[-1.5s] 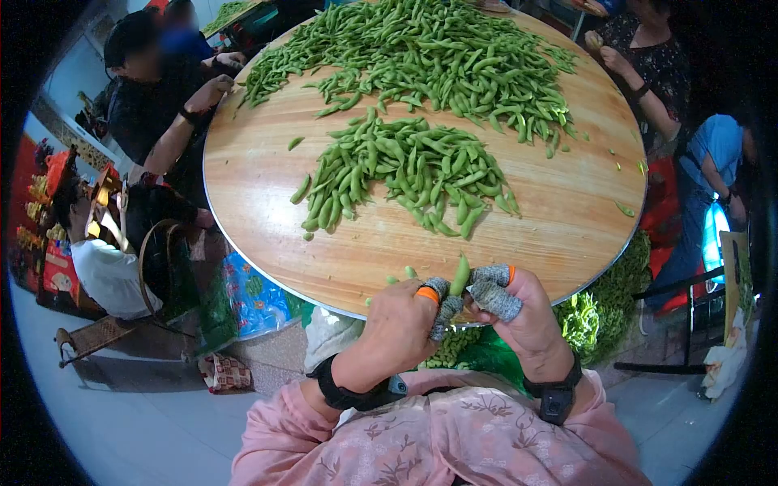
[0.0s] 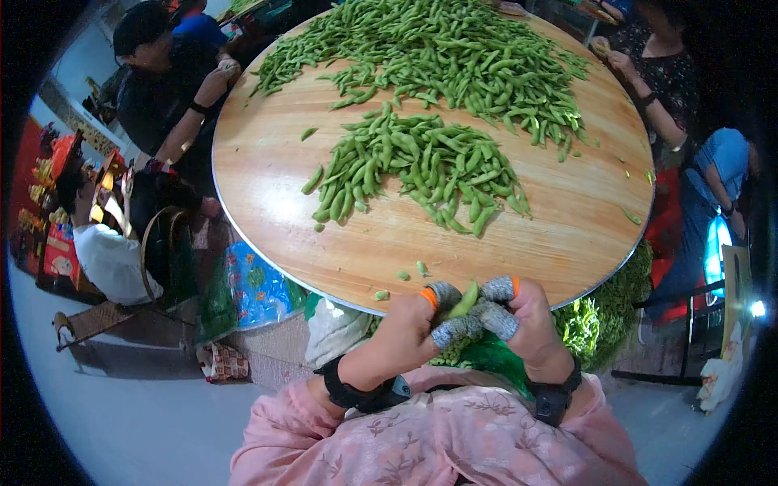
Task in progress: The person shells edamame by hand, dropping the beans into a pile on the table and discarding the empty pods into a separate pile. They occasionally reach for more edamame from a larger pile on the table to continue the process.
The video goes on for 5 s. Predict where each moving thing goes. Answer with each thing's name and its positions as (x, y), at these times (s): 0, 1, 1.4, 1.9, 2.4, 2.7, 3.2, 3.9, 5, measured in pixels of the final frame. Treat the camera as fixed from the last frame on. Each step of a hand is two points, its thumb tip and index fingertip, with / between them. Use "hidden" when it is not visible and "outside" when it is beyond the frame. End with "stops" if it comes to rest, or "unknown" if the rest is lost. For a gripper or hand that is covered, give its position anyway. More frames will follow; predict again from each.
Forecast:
green edamame pod: (466, 300) (457, 303) (529, 301) hidden hidden hidden hidden hidden hidden
left hand: (463, 320)/(460, 311) (454, 320)/(453, 314) (451, 285)/(458, 270) (445, 239)/(446, 231) (458, 321)/(467, 302) (453, 316)/(454, 303) (441, 324)/(447, 307) (476, 316)/(465, 321) (422, 233)/(421, 230)
right hand: (474, 315)/(472, 311) (475, 320)/(469, 312) (541, 308)/(537, 295) (549, 291)/(545, 276) (506, 291)/(494, 278) (496, 303)/(485, 293) (487, 300)/(479, 298) (480, 311)/(475, 303) (580, 297)/(577, 280)

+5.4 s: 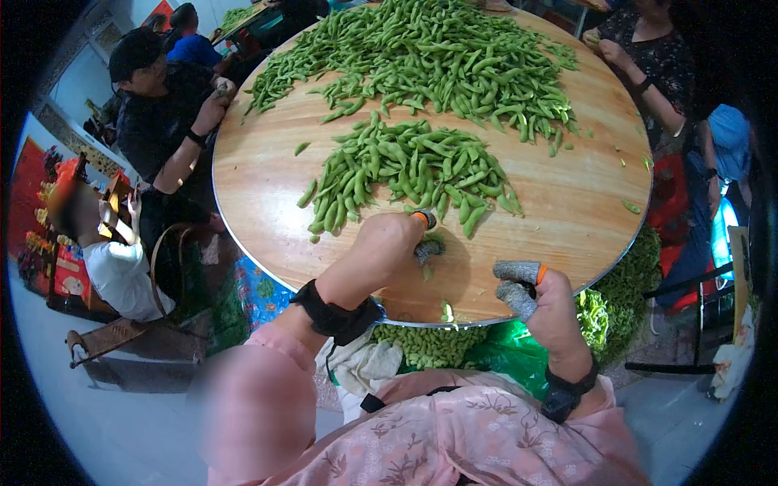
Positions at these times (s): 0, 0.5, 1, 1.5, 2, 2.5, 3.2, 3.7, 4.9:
short green edamame pod: (428, 242) (447, 250) (453, 279) (462, 302) (458, 301) (460, 292) (456, 297) (461, 300) (442, 317)
left hand: (411, 251)/(409, 239) (441, 253)/(439, 254) (451, 286)/(449, 288) (449, 302)/(448, 300) (450, 303)/(455, 301) (436, 320)/(445, 299) (430, 328)/(445, 303) (426, 329)/(442, 306) (446, 324)/(445, 325)
right hand: (503, 292)/(500, 272) (472, 292)/(469, 270) (475, 291)/(469, 274) (473, 301)/(462, 284) (469, 307)/(465, 295) (472, 304)/(463, 296) (467, 301)/(460, 302) (469, 308)/(462, 307) (461, 324)/(455, 315)

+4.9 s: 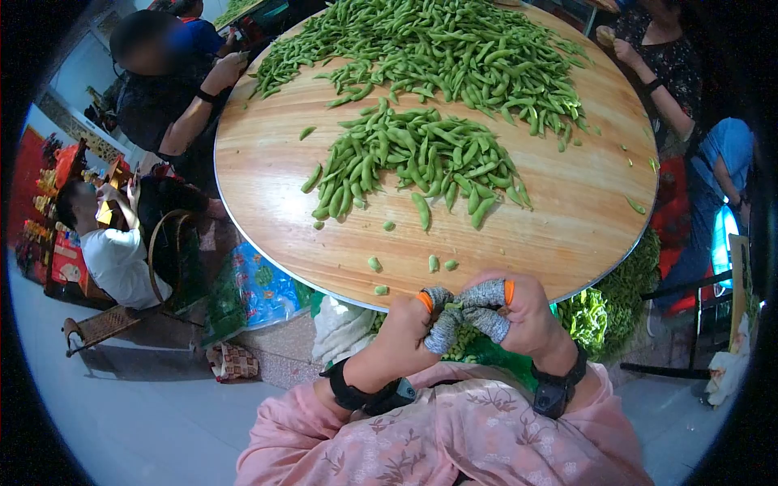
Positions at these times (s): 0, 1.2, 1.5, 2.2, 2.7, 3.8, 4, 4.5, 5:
green edamame pod: (422, 210) (422, 210) (423, 211) (449, 257) (460, 282) (472, 273) (471, 272) (472, 275) (471, 282)
left hand: (455, 316)/(454, 317) (412, 279)/(420, 241) (405, 226)/(405, 213) (447, 271)/(443, 250) (440, 263)/(461, 300) (452, 296)/(447, 277) (452, 297)/(448, 280) (447, 296)/(452, 280) (452, 305)/(456, 301)
right hand: (471, 316)/(465, 307) (458, 310)/(456, 302) (476, 331)/(472, 323) (449, 284)/(437, 262) (495, 282)/(488, 264) (485, 287)/(475, 284) (482, 286)/(473, 285) (482, 283)/(473, 280) (483, 296)/(473, 292)

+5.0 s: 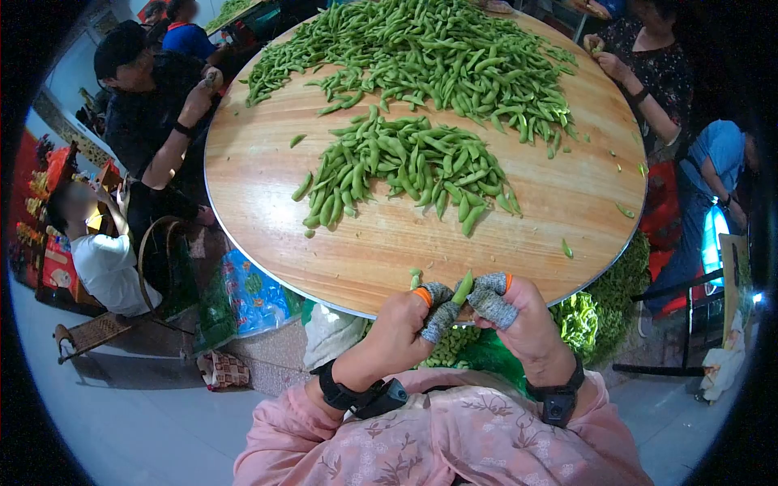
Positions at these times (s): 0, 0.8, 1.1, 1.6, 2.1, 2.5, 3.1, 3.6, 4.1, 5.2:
green edamame pod: (463, 289) (460, 292) (456, 295) (450, 292) (460, 296) (601, 261) stops
long green edamame pod: (472, 220) (472, 220) (472, 220) (472, 220) (472, 220) (478, 217) (479, 275) (472, 296) (473, 305) (464, 295)
left hand: (444, 312)/(448, 308) (449, 305)/(447, 304) (462, 303)/(455, 307) (444, 306)/(446, 294) (451, 299)/(460, 296) (465, 238)/(452, 229) (462, 296)/(461, 300) (447, 321)/(453, 315) (452, 328)/(452, 326) (460, 314)/(454, 315)
right hand: (474, 303)/(465, 299) (466, 301)/(463, 298) (465, 308)/(462, 302) (468, 301)/(464, 293) (479, 303)/(472, 296) (619, 278)/(619, 265) (506, 286)/(497, 287) (492, 299)/(482, 304) (486, 305)/(477, 310) (470, 310)/(465, 306)

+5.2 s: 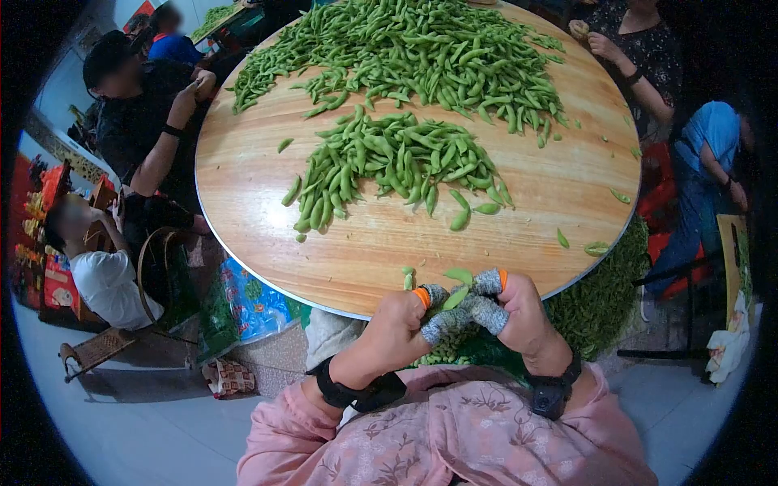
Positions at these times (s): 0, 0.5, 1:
long green edamame pod: (456, 293) (458, 294) (473, 311)
left hand: (453, 312)/(448, 312) (442, 322)/(448, 303) (457, 307)/(463, 303)
right hand: (464, 307)/(458, 304) (473, 309)/(469, 304) (486, 309)/(478, 304)

